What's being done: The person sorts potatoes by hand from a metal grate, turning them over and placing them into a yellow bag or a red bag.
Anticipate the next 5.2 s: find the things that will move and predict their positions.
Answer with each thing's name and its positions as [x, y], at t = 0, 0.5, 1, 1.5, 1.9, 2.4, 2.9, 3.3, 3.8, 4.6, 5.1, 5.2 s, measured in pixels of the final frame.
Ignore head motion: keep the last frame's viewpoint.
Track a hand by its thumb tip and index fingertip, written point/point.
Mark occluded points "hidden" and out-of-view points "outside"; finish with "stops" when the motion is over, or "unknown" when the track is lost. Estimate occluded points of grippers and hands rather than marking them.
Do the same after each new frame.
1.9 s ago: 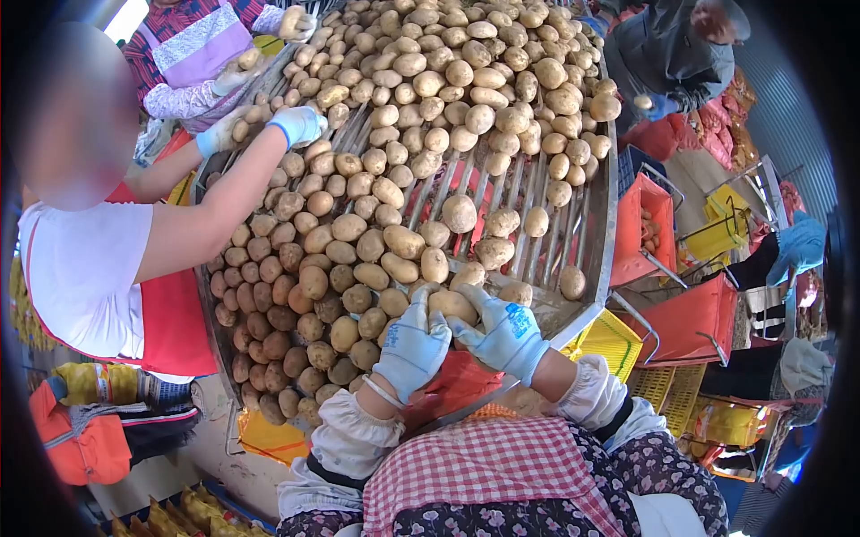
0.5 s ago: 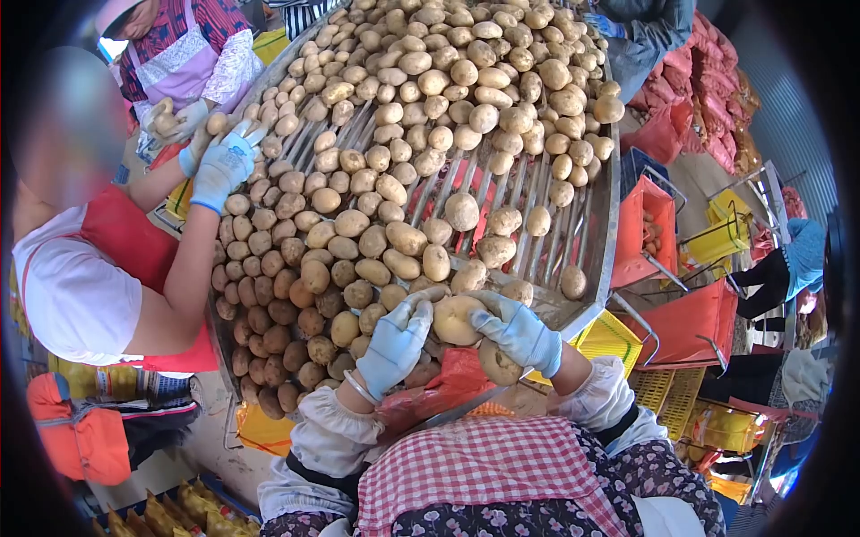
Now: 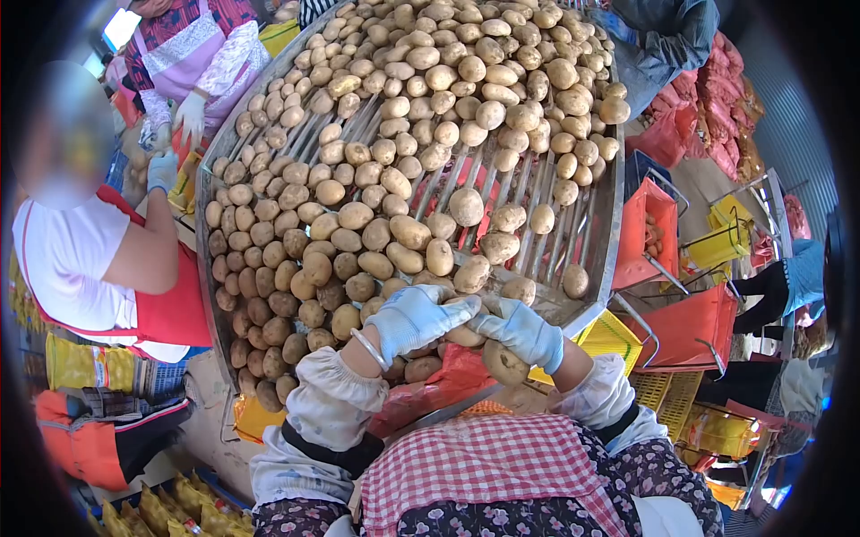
smooth oblong potato: [464, 332] [487, 295] [475, 303] [475, 306] [465, 312] [475, 307] [610, 330] hidden hidden hidden hidden hidden
large oval potato: [505, 361] [526, 342] [503, 356] [504, 358] [496, 361] [503, 355] [613, 360] hidden hidden hidden hidden hidden
long tan potato: [410, 232] [410, 232] [410, 232] [410, 232] [410, 232] [410, 232] [410, 256] [410, 276] [410, 300] [588, 312] hidden hidden
blemished potato: [500, 246] [500, 246] [500, 246] [500, 246] [500, 246] [500, 246] [500, 246] [500, 246] [500, 246] [500, 246] [470, 233] [471, 237]
dirt-patched oval potato: [508, 217] [508, 217] [508, 217] [508, 217] [508, 217] [508, 217] [508, 217] [508, 217] [510, 230] [504, 247] stops
left hand: [467, 300]/[456, 310] [489, 309]/[475, 263] [451, 292]/[454, 272] [460, 310]/[457, 282] [442, 318]/[443, 288] [455, 299]/[458, 281] [420, 247]/[421, 210] [430, 253]/[416, 225] [379, 271]/[415, 273] [440, 306]/[423, 270] [470, 236]/[467, 210] [471, 247]/[465, 219]
right hand: [472, 317]/[461, 313] [518, 279]/[480, 297] [497, 285]/[464, 302] [490, 301]/[466, 290] [479, 304]/[457, 306] [497, 290]/[462, 314] [634, 322]/[637, 314] [500, 264]/[505, 228] [480, 249]/[485, 233] [609, 285]/[578, 286] [583, 310]/[579, 294] [554, 306]/[552, 289]

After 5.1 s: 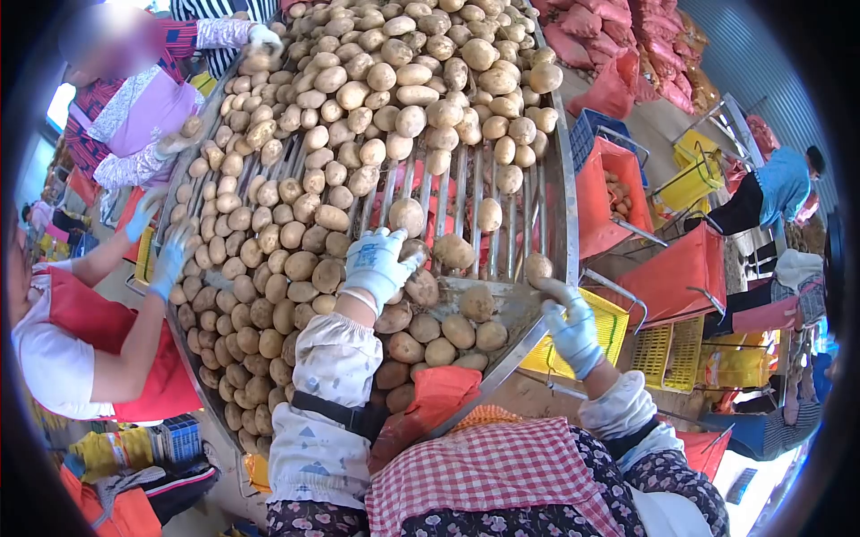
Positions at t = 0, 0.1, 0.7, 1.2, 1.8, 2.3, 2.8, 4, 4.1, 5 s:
blemished potato: [413, 252] [414, 256] [410, 310] [404, 337] [515, 343] hidden hidden hidden hidden hidden
dirt-patched oval potato: [453, 251] [453, 251] [453, 251] [453, 251] [453, 251] [453, 251] [435, 279] [380, 348] [379, 353] [381, 368]
left hand: [412, 257]/[404, 229] [416, 266]/[404, 239] [427, 337]/[397, 287] [414, 363]/[391, 292] [359, 346]/[335, 316] [354, 352]/[331, 324] [325, 340]/[285, 315] [336, 333]/[366, 307] [337, 336]/[375, 314] [343, 340]/[376, 312]
right hand: [549, 304]/[541, 288] [514, 310]/[509, 291] [409, 332]/[416, 282] [420, 357]/[404, 307] [524, 312]/[508, 324] [574, 193]/[561, 208] [433, 342]/[428, 307] [368, 382]/[386, 333] [368, 384]/[399, 349] [385, 376]/[394, 356]

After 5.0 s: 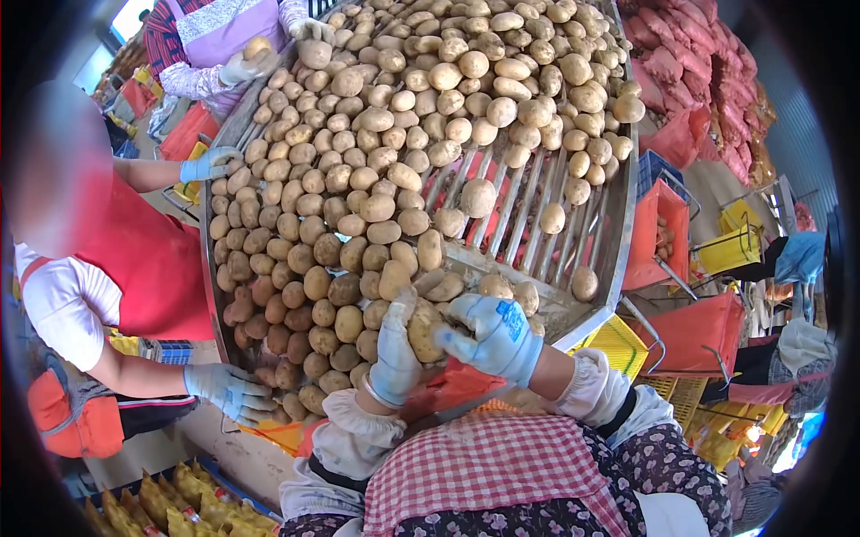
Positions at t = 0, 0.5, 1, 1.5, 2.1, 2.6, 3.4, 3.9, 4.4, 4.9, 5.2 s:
dirt-patched oval potato: [427, 330] [431, 316] [385, 342] [387, 336] [421, 321] [457, 312] hidden hidden hidden hidden hidden
left hand: [407, 289]/[442, 273] [389, 298]/[444, 300] [346, 315]/[393, 330] [347, 311]/[391, 325] [390, 316]/[423, 316] [360, 322]/[352, 295] [294, 348]/[289, 322] [298, 394]/[267, 362] [298, 368]/[277, 344] [305, 337]/[285, 301] [307, 330]/[288, 305]
right hand: [437, 337]/[447, 321] [431, 340]/[426, 292] [381, 372]/[377, 323] [413, 322]/[411, 289] [416, 299]/[404, 282] [461, 280]/[426, 276] [494, 334]/[486, 307] [376, 382]/[371, 350] [341, 345]/[340, 319] [353, 329]/[350, 294] [353, 368]/[347, 336]

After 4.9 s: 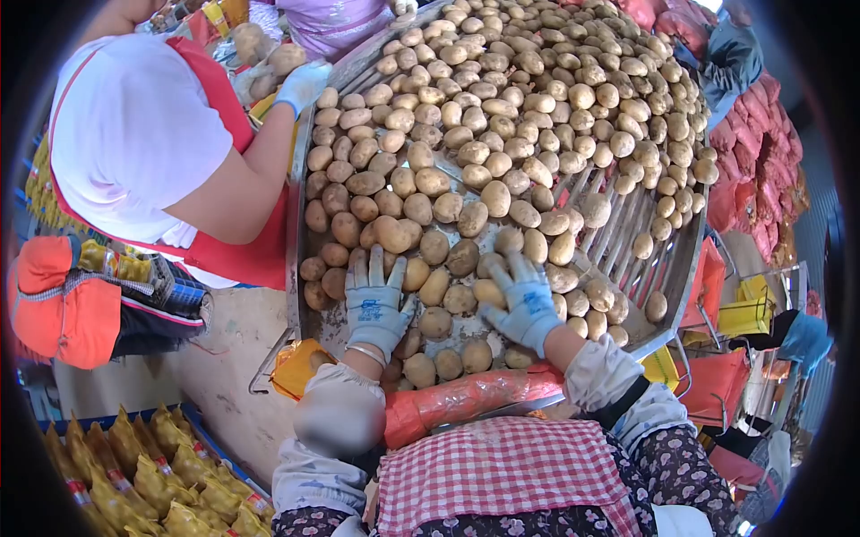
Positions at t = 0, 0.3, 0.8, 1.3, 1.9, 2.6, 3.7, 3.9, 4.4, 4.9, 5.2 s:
round tan potato: hidden hidden hidden hidden [536, 208] [667, 327] hidden hidden hidden hidden hidden
large dirty round potato: hidden hidden hidden hidden hidden hidden [594, 287] [601, 294] [606, 307] [604, 295] [568, 292]
left hand: [410, 299]/[401, 255] [420, 292]/[406, 260] [399, 317]/[371, 287] [412, 291]/[402, 272] [410, 286]/[389, 251] [451, 333]/[446, 293] [466, 294]/[442, 258] [603, 322]/[599, 263] [626, 328]/[603, 283] [589, 269]/[613, 293] [565, 273]/[575, 280]
right hand: [485, 299]/[489, 264] [483, 338]/[480, 305] [456, 364]/[452, 340] [484, 301]/[483, 285] [546, 200]/[526, 194] [664, 318]/[665, 302] [588, 294]/[589, 270] [627, 279]/[604, 277] [622, 269]/[605, 291] [601, 291]/[591, 285] [637, 272]/[627, 265]

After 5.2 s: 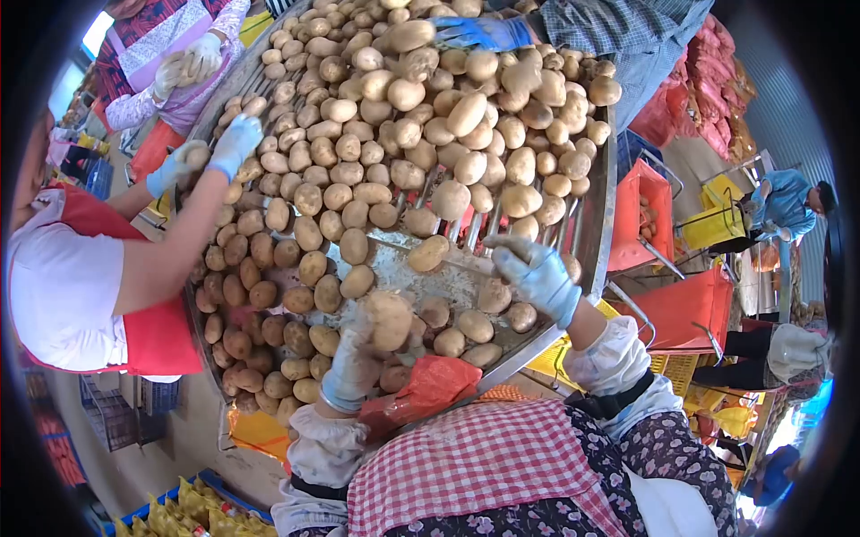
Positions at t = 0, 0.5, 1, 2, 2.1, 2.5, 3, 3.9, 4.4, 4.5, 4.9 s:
large dirty round potato: [386, 321] [396, 336] [434, 376] [344, 336] [385, 341] [418, 338] [422, 340] [456, 323] [497, 298] [504, 298] [468, 332]
left hand: [365, 306]/[402, 300] [382, 357]/[394, 304] [432, 391]/[448, 337] [301, 320]/[341, 307] [343, 313]/[385, 298] [386, 325]/[410, 305] [387, 315]/[441, 312] [426, 314]/[463, 329] [353, 349]/[343, 315] [311, 370]/[300, 339] [469, 331]/[470, 299]
right hand: [492, 259]/[488, 249] [432, 334]/[437, 310] [455, 353]/[449, 360] [412, 335]/[401, 282] [391, 370]/[374, 292] [409, 353]/[401, 310] [632, 227]/[644, 211] [463, 306]/[471, 277] [487, 298]/[467, 286] [508, 267]/[473, 276] [447, 360]/[446, 307]

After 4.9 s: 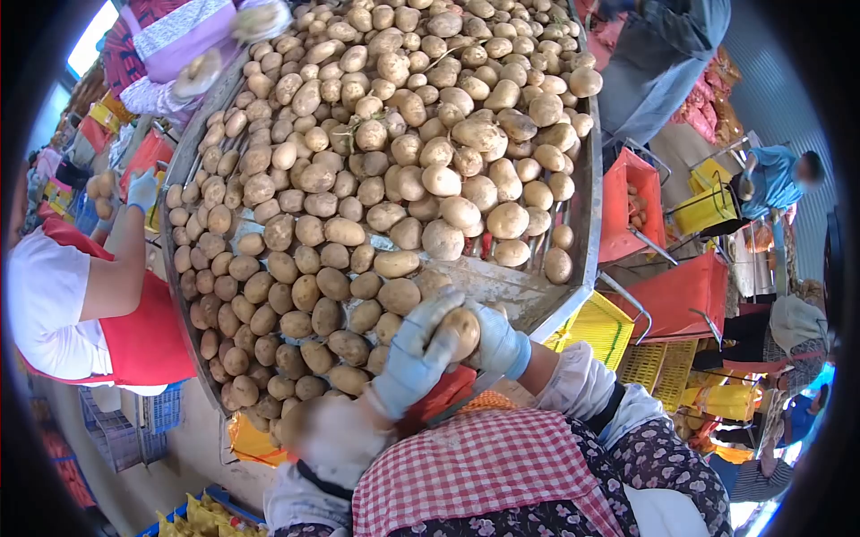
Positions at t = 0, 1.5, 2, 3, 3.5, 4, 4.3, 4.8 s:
large dirty round potato: [458, 333] [447, 300] [460, 311] [403, 314] [426, 321] [546, 300] [590, 321] hidden
plump brownish potato: [442, 240] [442, 240] [442, 240] [442, 240] [442, 240] [442, 240] [442, 240] [437, 278]
left hand: [459, 332]/[458, 301] [355, 358]/[337, 324] [303, 393]/[284, 368] [362, 303]/[423, 292] [458, 342]/[430, 293] [447, 312]/[447, 309] [453, 260]/[431, 213] [444, 295]/[434, 244]
right hand: [441, 363]/[435, 309] [470, 264]/[433, 268] [466, 278]/[436, 287] [447, 283]/[445, 243] [474, 271]/[436, 269] [563, 265]/[540, 268] [608, 265]/[614, 247] [526, 213]/[500, 209]

